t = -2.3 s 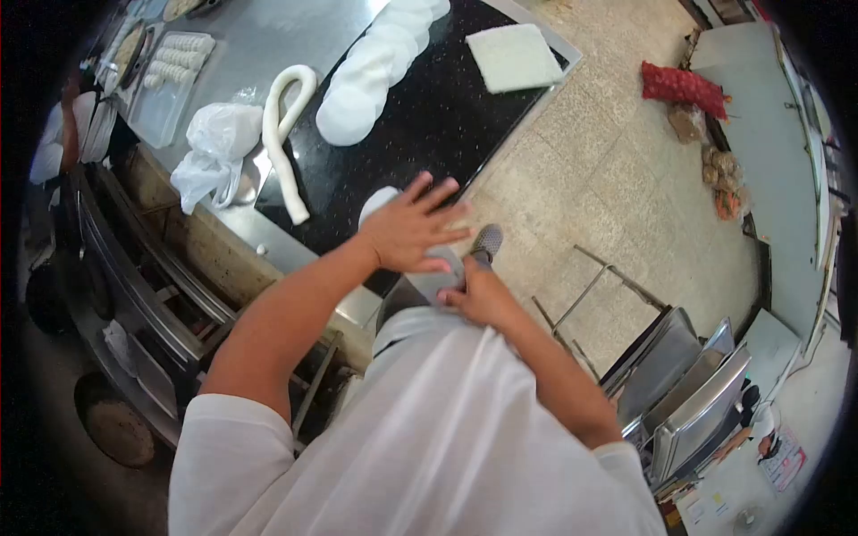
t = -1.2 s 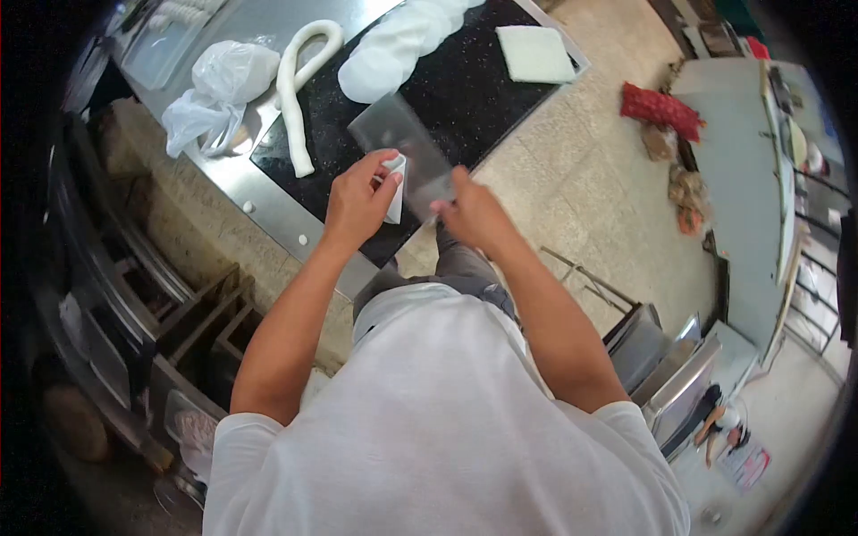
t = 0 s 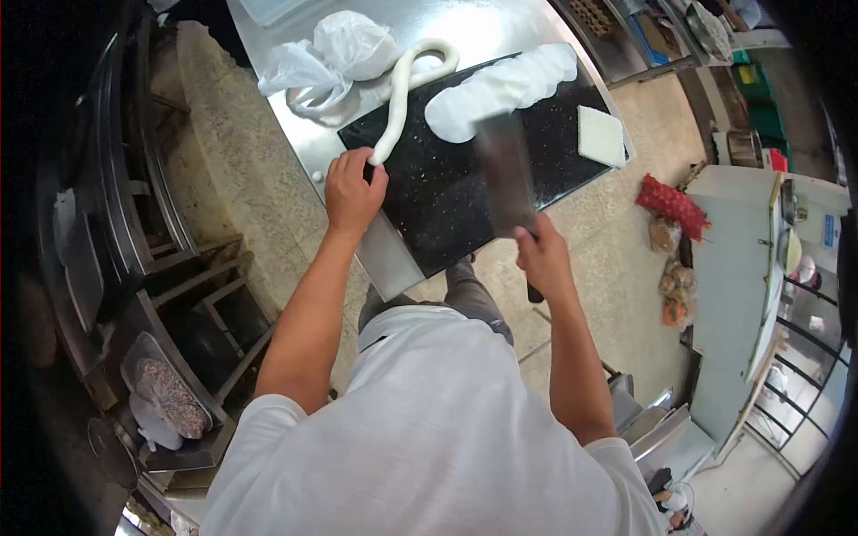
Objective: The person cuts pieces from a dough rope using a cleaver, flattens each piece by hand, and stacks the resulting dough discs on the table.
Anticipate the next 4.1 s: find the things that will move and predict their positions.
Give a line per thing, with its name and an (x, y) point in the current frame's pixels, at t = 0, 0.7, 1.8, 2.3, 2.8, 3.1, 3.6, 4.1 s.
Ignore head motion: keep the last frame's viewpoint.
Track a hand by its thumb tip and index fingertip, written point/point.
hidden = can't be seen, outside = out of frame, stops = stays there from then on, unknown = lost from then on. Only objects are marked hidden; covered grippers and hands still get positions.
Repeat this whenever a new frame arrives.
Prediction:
steel cleaver with black handle: (508, 181) (471, 227) (481, 248) (499, 233) (503, 238) (484, 269) (488, 266) (488, 256)
left hand: (379, 162)/(370, 150) (401, 186)/(387, 180) (503, 239)/(530, 211) (507, 242)/(537, 217) (515, 240)/(546, 219) (502, 263)/(534, 245) (506, 258)/(535, 238) (504, 247)/(534, 224)
right hand: (520, 223)/(526, 226) (503, 272)/(509, 265) (492, 252)/(495, 255) (496, 254)/(512, 252) (500, 256)/(520, 251) (478, 282)/(499, 272) (484, 283)/(504, 272) (488, 269)/(505, 258)

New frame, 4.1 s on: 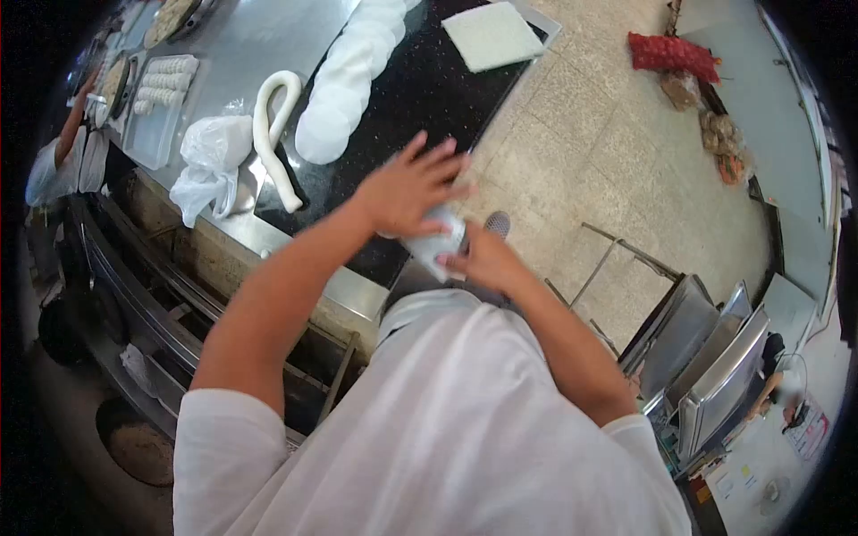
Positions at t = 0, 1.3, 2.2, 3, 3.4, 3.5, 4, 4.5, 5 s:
steel cleaver with black handle: (433, 241) (454, 277) (464, 169) (327, 200) (306, 218) (340, 228) (561, 139) (435, 243) (420, 254)
white dough disc: hidden (392, 214) (315, 145) stops
left hand: (442, 225)/(465, 181) (409, 191)/(394, 182) (283, 157)/(268, 145) (277, 212)/(265, 207) (268, 221)/(266, 212) (276, 227)/(277, 222) (425, 222)/(420, 177) (423, 232)/(430, 184) (427, 233)/(446, 189)
right hand: (439, 255)/(461, 228) (473, 319)/(494, 298) (514, 196)/(520, 181) (373, 233)/(377, 224) (355, 243)/(355, 231) (386, 261)/(389, 249) (564, 189)/(554, 191) (453, 247)/(463, 240) (431, 260)/(451, 250)

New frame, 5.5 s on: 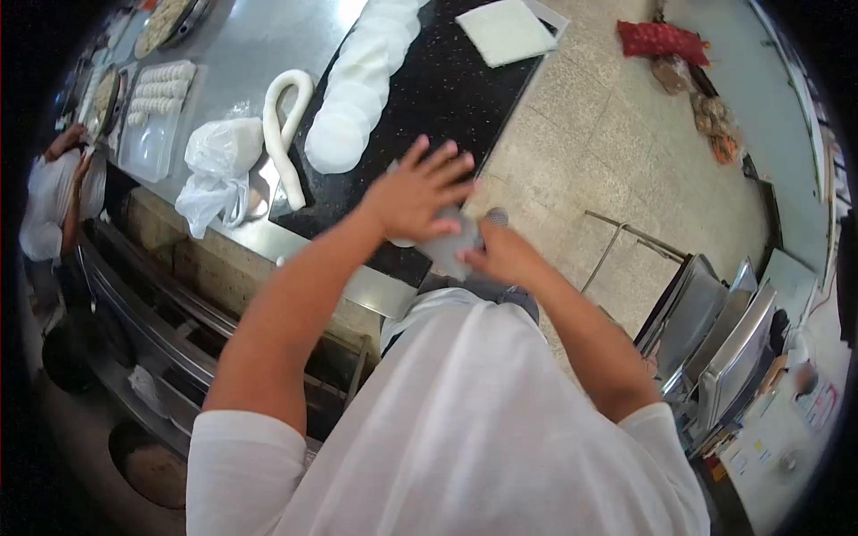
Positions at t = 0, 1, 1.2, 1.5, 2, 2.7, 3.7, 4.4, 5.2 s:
steel cleaver with black handle: (449, 239) (454, 230) (468, 248) (453, 218) (457, 233) (465, 253) (465, 187) (419, 153) (473, 241)
white dough disc: (401, 241) (401, 241) (401, 241) (401, 241) (401, 241) (401, 241) (323, 150) stops
left hand: (455, 228)/(472, 186) (464, 211)/(479, 169) (479, 234)/(499, 195) (469, 201)/(484, 157) (468, 213)/(487, 167) (458, 198)/(430, 179) (292, 160)/(282, 146) (285, 204)/(272, 203) (395, 253)/(384, 236)
right hand: (459, 258)/(480, 237) (463, 256)/(485, 227) (473, 266)/(496, 240) (465, 247)/(485, 215) (465, 254)/(487, 227) (474, 295)/(497, 277) (511, 219)/(519, 204) (452, 191)/(457, 188) (505, 281)/(510, 276)

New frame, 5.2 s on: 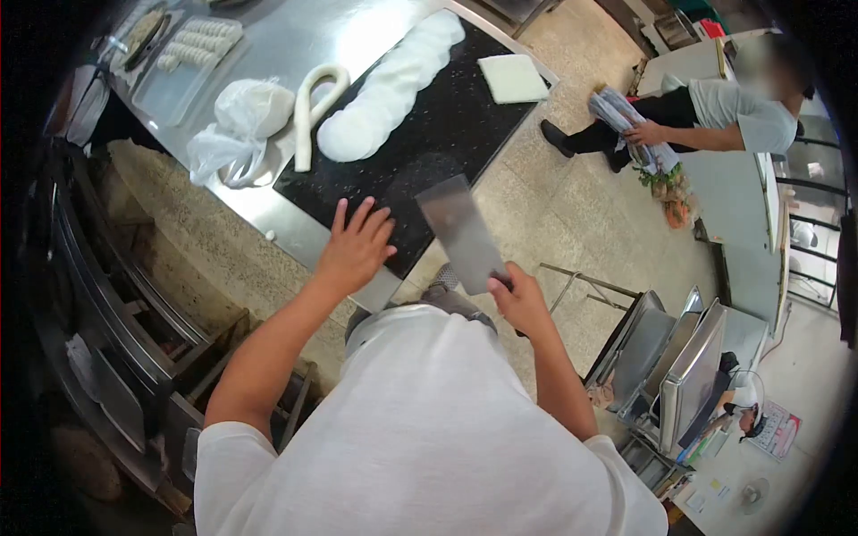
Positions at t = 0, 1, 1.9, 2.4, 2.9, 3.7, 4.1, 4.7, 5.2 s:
steel cleaver with black handle: (463, 237) (431, 232) (435, 259) (444, 267) (437, 273) (461, 201) (417, 220) stops
white dough disc: hidden (403, 206) (403, 206) (403, 206) (403, 206) (403, 206) (393, 220) (383, 229) (383, 232)
left hand: (389, 239)/(382, 223) (444, 220)/(467, 183) (448, 256)/(473, 229) (458, 260)/(480, 229) (457, 259)/(481, 227) (476, 196)/(502, 162) (389, 176)/(390, 145) (390, 214)/(401, 203) (394, 220)/(405, 212)
right hand: (487, 274)/(491, 273) (443, 235)/(453, 241) (434, 279)/(457, 266) (442, 286)/(464, 272) (441, 288)/(461, 268) (463, 223)/(490, 209) (410, 262)/(440, 252) (416, 262)/(446, 248) (419, 261)/(444, 246)

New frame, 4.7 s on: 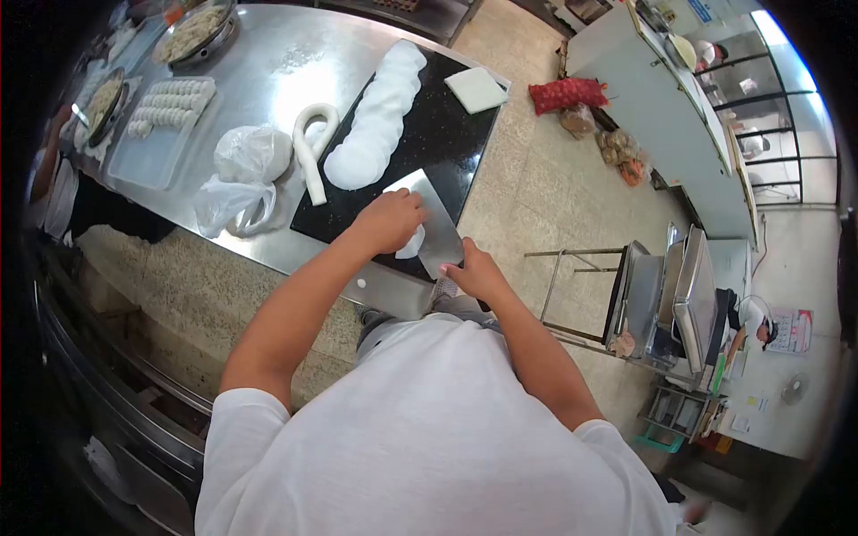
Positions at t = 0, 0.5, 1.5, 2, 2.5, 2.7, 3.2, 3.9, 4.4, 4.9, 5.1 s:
steel cleaver with black handle: (433, 225) (436, 227) (484, 211) (475, 199) (471, 181) (492, 131) (473, 80) (480, 57) stops
row of overlapping dough discs: (378, 114) (378, 114) (378, 114) (378, 114) (378, 114) (378, 114) (378, 114) (373, 117) (376, 115) (384, 101) (390, 94)
white dough disc: (410, 240) (414, 241) (414, 192) (381, 164) (350, 176) (357, 166) (352, 165) (352, 165) (352, 165) hidden hidden
left hand: (410, 228)/(416, 216) (418, 230)/(426, 221) (420, 184)/(387, 157) (372, 155)/(335, 133) (344, 186)/(325, 170) (356, 175)/(343, 158) (397, 110)/(390, 88) (391, 94)/(383, 88) (378, 89)/(366, 92) (352, 140)/(333, 112) (349, 161)/(330, 133)
right hand: (442, 265)/(462, 247) (444, 264)/(460, 246) (497, 232)/(498, 226) (495, 221)/(498, 218) (496, 198)/(498, 199) (513, 156)/(512, 158) (491, 99)/(501, 102) (440, 78)/(441, 75) (395, 108)/(382, 96) (380, 110)/(361, 97) (388, 111)/(365, 95)

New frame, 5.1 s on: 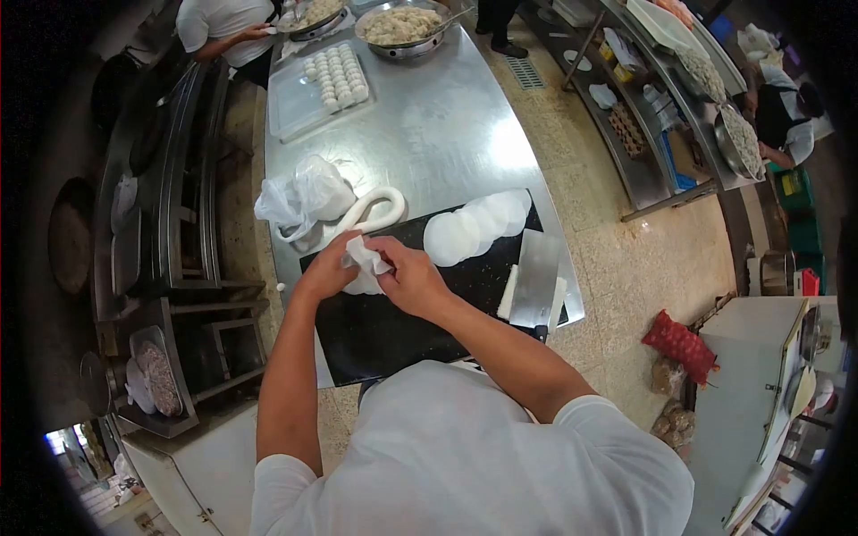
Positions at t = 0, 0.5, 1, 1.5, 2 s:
steel cleaver with black handle: (535, 284) (535, 284) (536, 289) (529, 318) (292, 334)
long white dough rope: (358, 209) (358, 209) (351, 217) (355, 219) (346, 241)
row of overlapping dough discs: (449, 239) (478, 222) stops
left hand: (354, 265)/(364, 231) (436, 220)/(432, 197) (349, 262)/(327, 242) (333, 270)/(325, 259) (315, 301)/(307, 294)
right hand: (382, 266)/(374, 238) (525, 200)/(536, 183) (536, 338)/(548, 337) (525, 340)/(520, 345) (346, 372)/(353, 369)

